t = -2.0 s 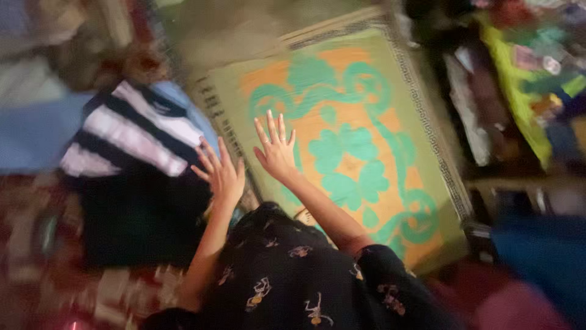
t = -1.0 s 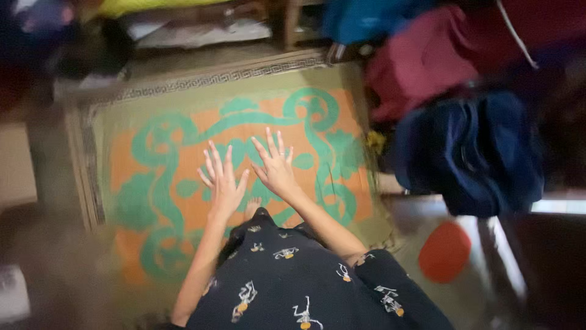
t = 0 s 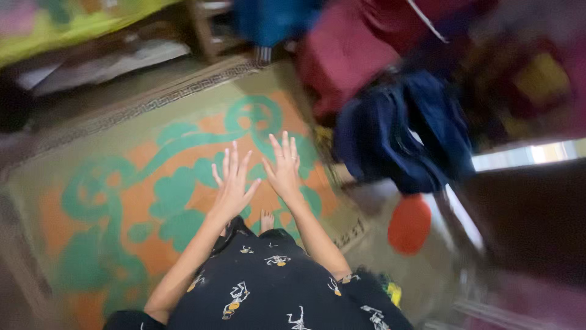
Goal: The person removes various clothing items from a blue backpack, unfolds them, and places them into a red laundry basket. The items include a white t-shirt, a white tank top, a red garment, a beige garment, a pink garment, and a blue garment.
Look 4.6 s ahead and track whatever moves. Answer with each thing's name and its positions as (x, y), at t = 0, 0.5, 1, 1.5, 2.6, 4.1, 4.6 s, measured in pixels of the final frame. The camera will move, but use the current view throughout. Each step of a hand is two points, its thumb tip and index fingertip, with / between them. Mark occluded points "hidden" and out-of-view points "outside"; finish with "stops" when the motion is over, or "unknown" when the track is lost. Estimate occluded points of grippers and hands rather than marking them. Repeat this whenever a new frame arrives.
white t-shirt with blue print: hidden hidden hidden hidden (429, 140) (466, 123) (518, 38)
blue backpack: (403, 133) (403, 133) (403, 133) (403, 133) (427, 126) (473, 92) (517, 70)
left hand: (260, 182)/(249, 152) (141, 229)/(95, 224) (184, 187)/(167, 156) (330, 211)/(341, 185) (397, 135)/(402, 126) (428, 110)/(434, 101) (460, 32)/(458, 32)
right hand: (263, 161)/(272, 137) (135, 219)/(110, 198) (193, 178)/(195, 152) (331, 204)/(352, 188) (397, 147)/(418, 142) (475, 139)/(471, 136) (565, 51)/(550, 36)

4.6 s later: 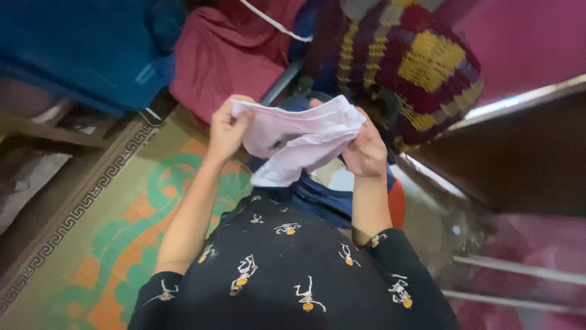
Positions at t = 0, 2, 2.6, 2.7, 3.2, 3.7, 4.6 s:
white t-shirt with blue print: (300, 136) (39, 305) outside outside outside outside outside
right hand: (360, 137)/(343, 109) outside outside outside outside outside outside

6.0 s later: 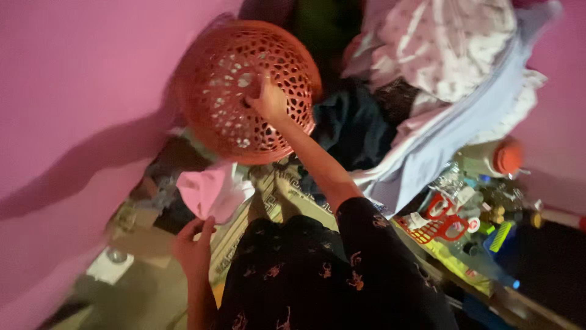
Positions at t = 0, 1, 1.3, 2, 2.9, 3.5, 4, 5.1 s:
white t-shirt with blue print: (213, 192) (232, 156) (247, 152) (255, 86) (276, 97) (257, 109) (257, 109) hidden
red perforated basket lid: (249, 92) (465, 99) (463, 100) (463, 100) (463, 100) (463, 100) (463, 100) hidden
left hand: (212, 220)/(209, 222) (236, 180)/(230, 176) (255, 174)/(251, 166) (157, 117)/(151, 110) (259, 76)/(259, 73) (267, 148)/(255, 116) (340, 231)/(351, 196) outside
right hand: (248, 96)/(263, 66) (452, 112)/(494, 98) (266, 197)/(266, 166) (370, 77)/(369, 70) (319, 73)/(318, 67) (281, 125)/(296, 93) (350, 224)/(387, 214) outside

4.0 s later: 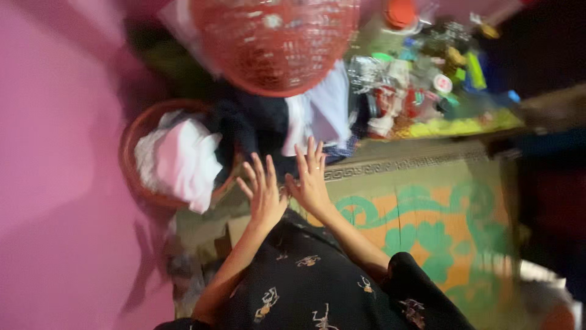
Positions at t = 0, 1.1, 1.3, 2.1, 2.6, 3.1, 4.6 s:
blue backpack: hidden (585, 262) (585, 262) (585, 262) (585, 262) (585, 262) outside
left hand: (288, 188)/(265, 157) outside outside outside outside outside outside
right hand: (288, 176)/(297, 146) outside outside outside outside outside outside

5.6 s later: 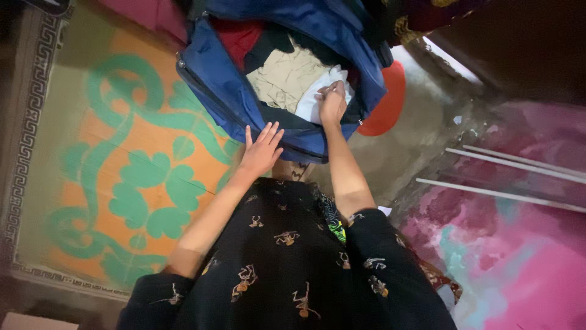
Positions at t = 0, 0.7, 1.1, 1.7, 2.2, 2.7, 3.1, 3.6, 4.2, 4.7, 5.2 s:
white tank top with green tag: (322, 94) (271, 186) (269, 234) (282, 316) (341, 308) (273, 286) (173, 317) outside outside outside outside
blue backpack: (282, 78) (282, 48) (282, 48) (282, 48) (282, 48) (282, 48) (282, 48) (282, 48) (282, 48) hidden hidden
left hand: (282, 150)/(282, 130) (231, 123)/(260, 110) (252, 183)/(250, 119) (273, 237)/(291, 196) (289, 249)/(303, 214) (158, 233)/(162, 218) (109, 297)/(101, 291) outside outside outside outside
right hand: (323, 97)/(324, 92) (291, 199)/(293, 197) (305, 184)/(314, 168) (311, 187)/(314, 189) (374, 180)/(379, 177) (341, 167)/(361, 145) (255, 172)/(249, 164) (146, 233)/(142, 230) outside outside outside

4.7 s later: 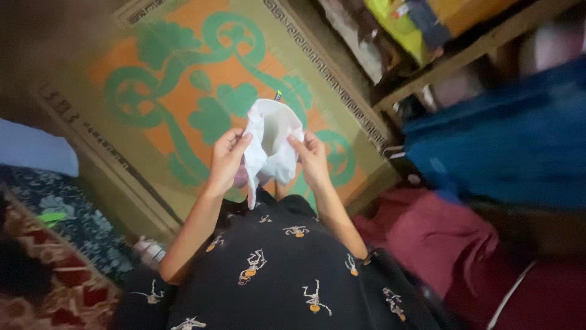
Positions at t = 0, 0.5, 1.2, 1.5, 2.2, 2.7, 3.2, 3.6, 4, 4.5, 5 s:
white tank top with green tag: (270, 142) (267, 101) outside outside outside outside outside outside outside outside outside
left hand: (247, 136)/(252, 135) (246, 89)/(249, 89) outside outside outside outside outside outside outside outside outside
right hand: (292, 138)/(288, 136) (288, 82)/(284, 77) outside outside outside outside outside outside outside outside outside

